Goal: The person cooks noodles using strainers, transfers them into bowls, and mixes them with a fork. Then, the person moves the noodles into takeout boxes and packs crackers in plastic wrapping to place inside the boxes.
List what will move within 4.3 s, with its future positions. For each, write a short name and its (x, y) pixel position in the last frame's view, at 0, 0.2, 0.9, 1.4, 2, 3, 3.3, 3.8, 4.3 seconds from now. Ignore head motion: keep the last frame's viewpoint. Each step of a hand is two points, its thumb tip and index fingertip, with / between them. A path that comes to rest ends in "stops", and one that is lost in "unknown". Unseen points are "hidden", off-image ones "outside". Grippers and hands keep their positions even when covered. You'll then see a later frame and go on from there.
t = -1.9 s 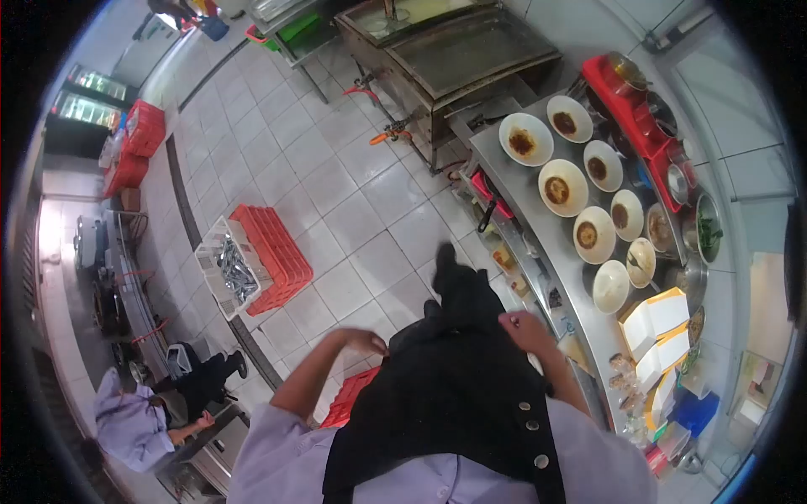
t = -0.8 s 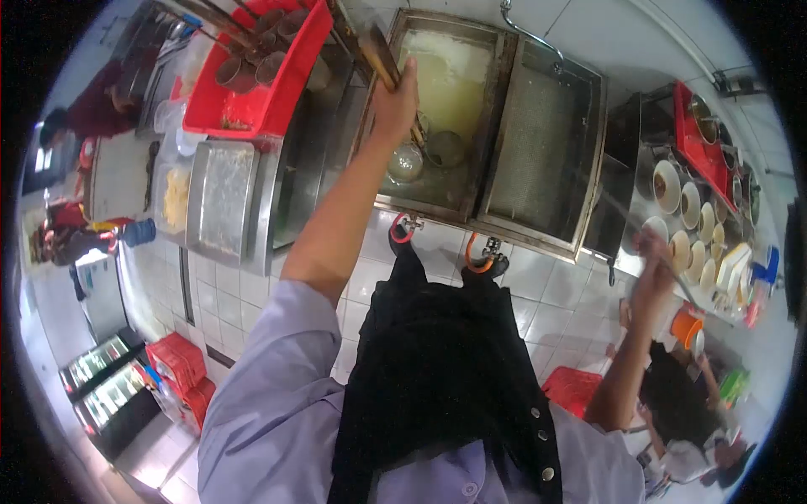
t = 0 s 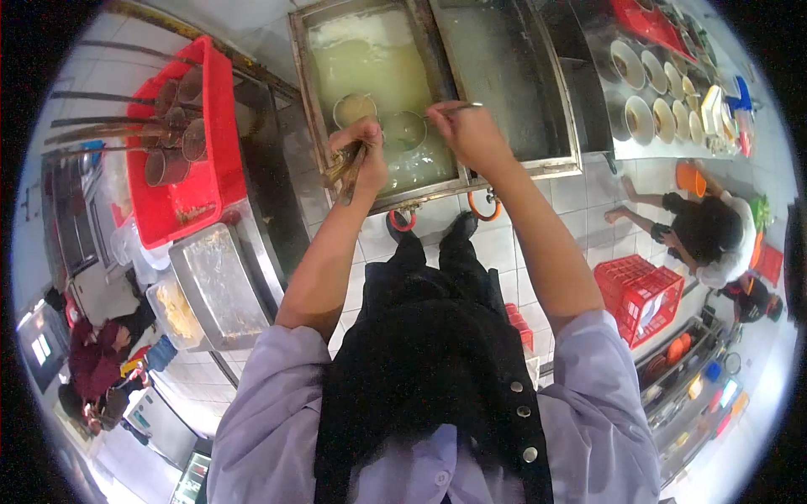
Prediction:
long-handled metal noodle strainer: (402, 130) (404, 125) (401, 113) (394, 121) (405, 124) (383, 129) (387, 124) (391, 118) (389, 131)
long-handled metal noodle strainer: hidden hidden hidden (348, 132) (356, 131) (336, 141) (339, 140) (343, 139) (339, 161)
noodle strainer with brown wooden handle: (356, 112) (357, 103) (358, 92) (353, 98) (362, 99) (356, 103) (357, 95) (361, 102) (356, 122)
long thin metal stirring utensil: (448, 111) (464, 104) (461, 103) (459, 103) (442, 99) (432, 121) (429, 115) (423, 71) (402, 67)
left hand: (380, 122)/(367, 145) (386, 122)/(368, 143) (375, 130)/(365, 141) (389, 137)/(371, 147) (386, 131)/(372, 146) (380, 137)/(371, 163) (352, 109)/(366, 128) (409, 124)/(404, 149) (428, 141)/(415, 163)
right hand: (437, 115)/(440, 113) (451, 113)/(450, 114) (451, 105)/(450, 104) (445, 105)/(447, 103) (436, 101)/(438, 103) (423, 113)/(424, 114) (424, 110)/(422, 110) (418, 74)/(414, 72) (395, 76)/(392, 80)

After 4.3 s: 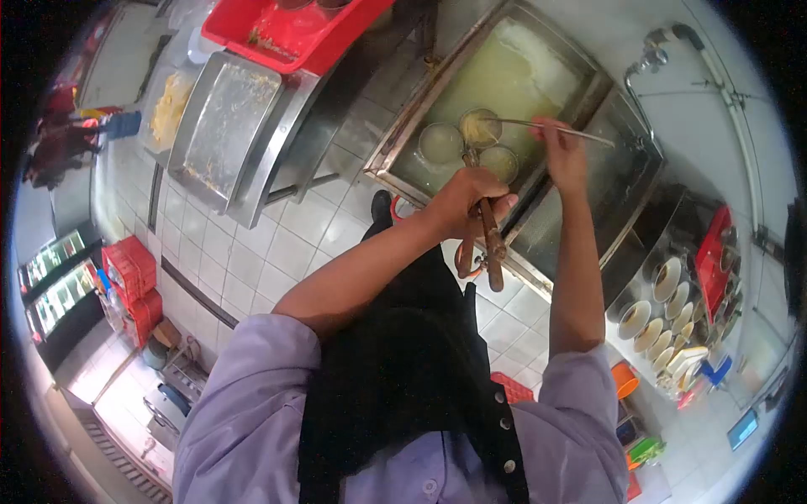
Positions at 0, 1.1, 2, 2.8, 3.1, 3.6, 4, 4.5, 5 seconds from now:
long-handled metal noodle strainer: (497, 165) (469, 189) (539, 225) (528, 238) (513, 234) (489, 230) (499, 220) (456, 250) (457, 242)
long-handled metal noodle strainer: (440, 144) (447, 150) hidden hidden hidden (428, 225) (443, 206) (407, 237) (413, 212)
noodle strainer with brown wooden handle: (480, 129) (489, 152) (566, 191) (579, 205) (538, 192) (466, 173) (477, 169) (450, 208) (456, 199)
long thin metal stirring utensil: (545, 126) (513, 124) (614, 338) (597, 324) (584, 321) hidden hidden hidden hidden
left hand: (512, 202)/(486, 205) (533, 264)/(513, 254) (564, 205)/(547, 200) (573, 223)/(553, 204) (530, 290)/(557, 288) (494, 318)/(486, 303) (471, 289)/(474, 281) (433, 357)/(443, 352) (384, 307)/(385, 318)
right hand: (534, 126)/(527, 124) (506, 121)/(497, 123) (629, 332)/(628, 315) (604, 336)/(603, 320) (591, 328)/(592, 313) (567, 304)/(558, 302) (456, 257)/(440, 265) (442, 271)/(423, 274) (414, 227)/(406, 237)

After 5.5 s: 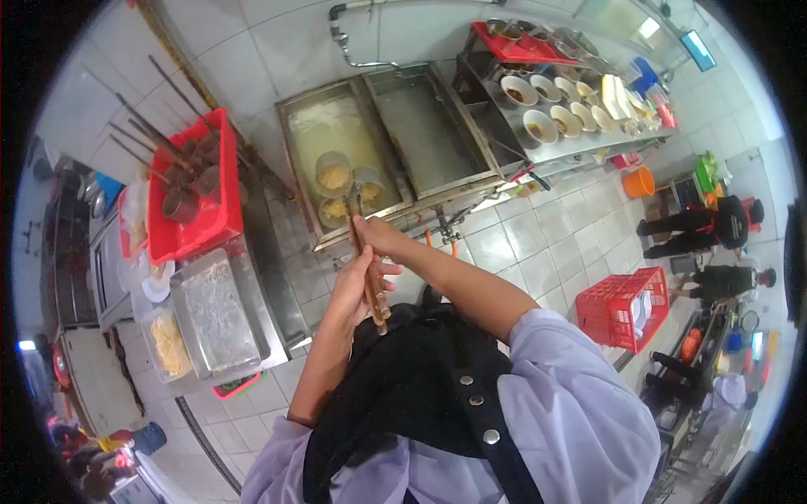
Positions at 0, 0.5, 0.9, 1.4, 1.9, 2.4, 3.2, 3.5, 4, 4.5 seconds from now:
long-handled metal noodle strainer: (367, 192) (373, 192) (369, 186) (376, 175) (383, 176) (502, 134) (549, 101) (560, 88) (212, 172) (198, 210)
long-handled metal noodle strainer: (334, 210) (331, 211) (318, 222) (351, 199) (391, 180) (409, 147) (418, 150) (398, 152) (337, 200) (356, 175)
noodle strainer with brown wooden handle: (334, 175) (335, 179) (320, 185) (327, 171) (364, 156) (383, 128) (393, 134) (372, 136) (356, 140) (339, 145)
left hand: (366, 245)/(379, 258) (367, 258)/(380, 259) (349, 261)/(357, 258) (349, 241)/(357, 242) (367, 213)/(372, 214) (394, 193)/(399, 193) (408, 196)/(417, 193) (399, 206)/(404, 215) (380, 226)/(386, 234) (406, 213)/(412, 222)
right hand: (352, 217)/(355, 241) (360, 219)/(360, 238) (375, 180)/(382, 195) (389, 170)/(393, 182) (401, 173)/(406, 190) (554, 132)/(550, 143) (545, 139)/(538, 151) (557, 135)/(555, 144) (271, 165)/(262, 173) (362, 168)/(390, 173)

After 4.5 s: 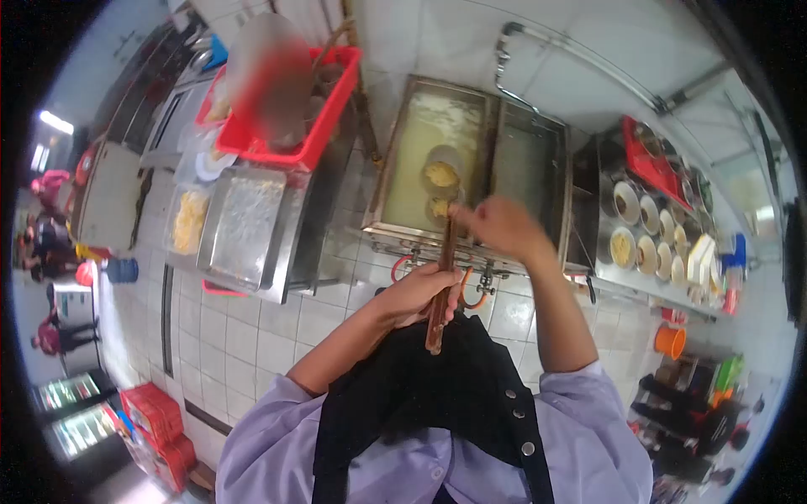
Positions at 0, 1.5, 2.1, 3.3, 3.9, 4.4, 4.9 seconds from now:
long-handled metal noodle strainer: (440, 208) (674, 247) (523, 155) hidden hidden hidden hidden
noodle strainer with brown wooden handle: (443, 170) (596, 221) (463, 208) (676, 246) (682, 251) (696, 250) (533, 154)
left hand: (461, 273)/(460, 283) (566, 303)/(569, 302) (462, 306)/(469, 309) (569, 325)/(554, 337) (385, 371)/(385, 366) (397, 369)/(395, 364) (399, 379)/(395, 376)
right hand: (449, 205)/(472, 222) (642, 281)/(642, 279) (562, 246)/(552, 248) (650, 286)/(644, 276) (658, 282)/(651, 282) (673, 285)/(667, 286) (570, 252)/(567, 261)

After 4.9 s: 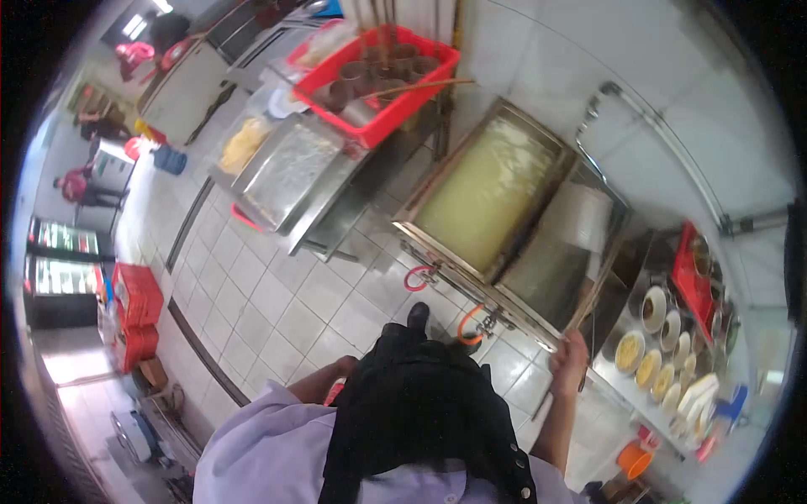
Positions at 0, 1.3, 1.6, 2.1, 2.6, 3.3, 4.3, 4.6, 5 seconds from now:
metal fork: hidden (690, 373) (690, 373) (690, 373) (690, 373) (690, 373) (693, 374) (682, 396) (673, 391)
left hand: (364, 372)/(362, 368) (453, 385)/(449, 384) (485, 399)/(479, 398) (493, 397)/(492, 393) (497, 389)/(494, 384) (519, 397)/(517, 393) (557, 434)/(553, 431) (647, 421)/(645, 417) (661, 408)/(661, 402)
right hand: (574, 334)/(567, 340) (666, 397)/(667, 397) (667, 388)/(667, 390) (678, 390)/(677, 392) (669, 387)/(668, 390) (665, 386)/(666, 388) (693, 378)/(694, 378) (687, 402)/(686, 395) (679, 397)/(679, 391)

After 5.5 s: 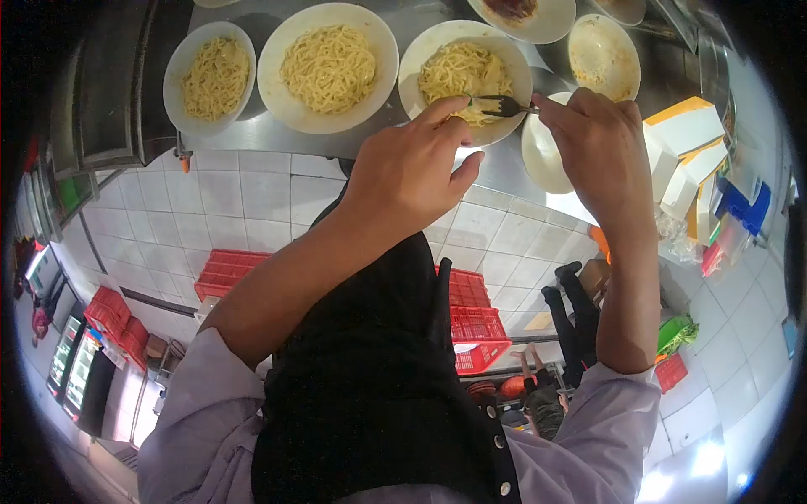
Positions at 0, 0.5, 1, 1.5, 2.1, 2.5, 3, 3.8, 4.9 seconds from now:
metal fork: (525, 108) (532, 117) (422, 241) (495, 243) (470, 238) (567, 156) (569, 120) (542, 120) (546, 182)
left hand: (470, 159)/(457, 142) (474, 164)/(464, 146) (315, 267)/(308, 257) (303, 251)/(311, 256) (295, 234)/(291, 238) (319, 225)/(309, 218) (285, 217)/(288, 215) (260, 219)/(263, 216) (249, 198)/(254, 195)
right hand: (561, 122)/(545, 104) (566, 135)/(553, 115) (450, 245)/(435, 227) (499, 248)/(499, 245) (481, 250)/(480, 242) (572, 167)/(555, 151) (589, 127)/(569, 115) (555, 149)/(548, 122) (672, 257)/(663, 230)

